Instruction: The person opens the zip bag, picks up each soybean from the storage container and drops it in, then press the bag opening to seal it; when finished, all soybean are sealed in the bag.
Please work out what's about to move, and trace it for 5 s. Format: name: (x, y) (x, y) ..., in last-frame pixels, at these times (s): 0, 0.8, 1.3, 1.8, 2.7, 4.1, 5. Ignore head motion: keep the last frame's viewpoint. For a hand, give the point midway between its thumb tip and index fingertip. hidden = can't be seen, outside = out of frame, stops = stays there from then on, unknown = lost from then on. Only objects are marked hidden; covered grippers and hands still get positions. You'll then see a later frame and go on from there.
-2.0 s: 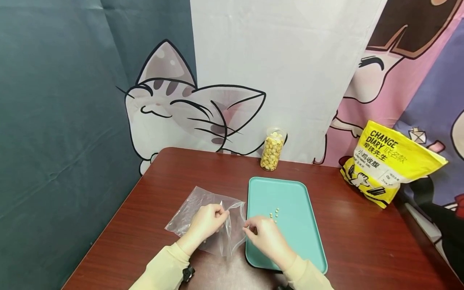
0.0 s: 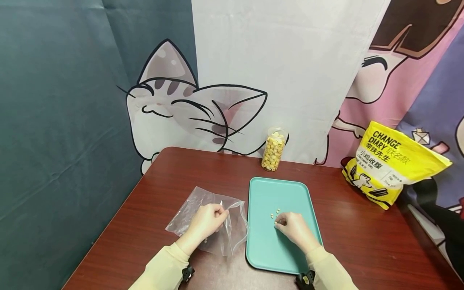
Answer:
soybean: (275, 226) (270, 224) (249, 226) (236, 228) hidden hidden hidden
soybean: (278, 216) (278, 216) (278, 216) (278, 216) (278, 216) (275, 215) (248, 217)
right hand: (275, 227) (269, 226) (249, 229) (237, 230) (275, 208) (275, 217) (247, 220)

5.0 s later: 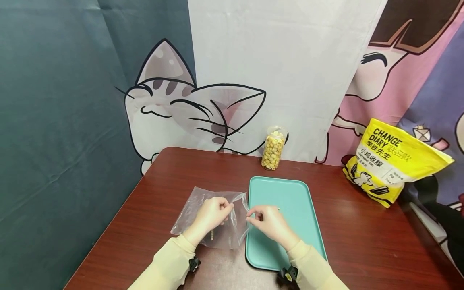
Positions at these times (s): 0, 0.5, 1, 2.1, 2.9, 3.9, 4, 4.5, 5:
soybean: (278, 208) hidden hidden (277, 209) (278, 211) (248, 213) (245, 214) hidden hidden
right hand: (246, 220) (248, 216) (268, 210) (279, 211) (280, 214) (249, 215) (246, 217) (254, 213) (276, 210)

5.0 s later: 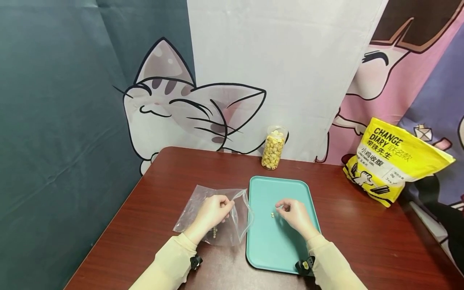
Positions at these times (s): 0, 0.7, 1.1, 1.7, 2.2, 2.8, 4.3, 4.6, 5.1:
soybean: (276, 212) (276, 212) (276, 213) (274, 213) (273, 211) (251, 209) hidden hidden hidden
right hand: (277, 210) (277, 214) (277, 214) (275, 215) (273, 214) (250, 211) (273, 214) (271, 214) (271, 217)

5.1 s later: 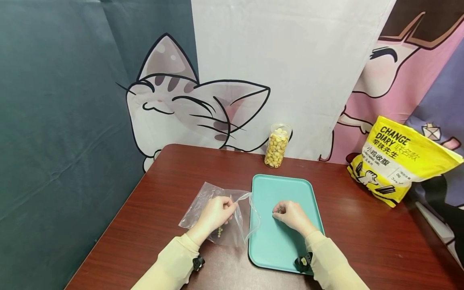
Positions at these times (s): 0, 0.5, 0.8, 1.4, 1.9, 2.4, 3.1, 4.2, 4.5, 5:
soybean: (273, 213) (273, 214) (266, 211) (249, 216) hidden hidden hidden hidden hidden hidden
soybean: (275, 215) (275, 215) (275, 215) (275, 215) (275, 215) (275, 215) (272, 217) (253, 217) (232, 232) hidden
right hand: (274, 216) (273, 217) (267, 213) (249, 218) (268, 213) (275, 221) (273, 220) (252, 221) (250, 221) (256, 217)

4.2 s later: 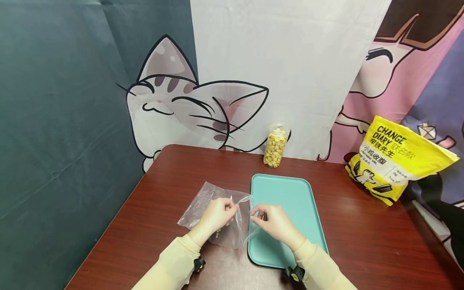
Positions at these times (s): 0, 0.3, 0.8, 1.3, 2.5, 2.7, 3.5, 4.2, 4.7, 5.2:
clear plastic zip bag: (218, 215) (218, 215) (220, 214) (223, 215) (227, 212) (227, 212) (229, 207) (227, 216) stops
soybean: (252, 215) (231, 230) hidden hidden hidden hidden hidden hidden hidden hidden
left hand: (234, 212) (234, 212) (235, 209) (236, 212) (222, 234) (217, 244) (201, 217) (194, 209) (192, 208) (199, 200)
right hand: (251, 219) (249, 219) (255, 216) (257, 207) stops

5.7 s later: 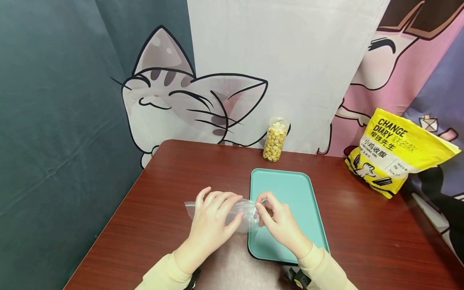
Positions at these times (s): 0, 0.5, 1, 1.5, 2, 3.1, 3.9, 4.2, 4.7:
left hand: (240, 206) (246, 210) (247, 216) (247, 218) (246, 220) stops
right hand: (256, 207) (253, 211) (252, 215) (252, 220) (252, 222) stops

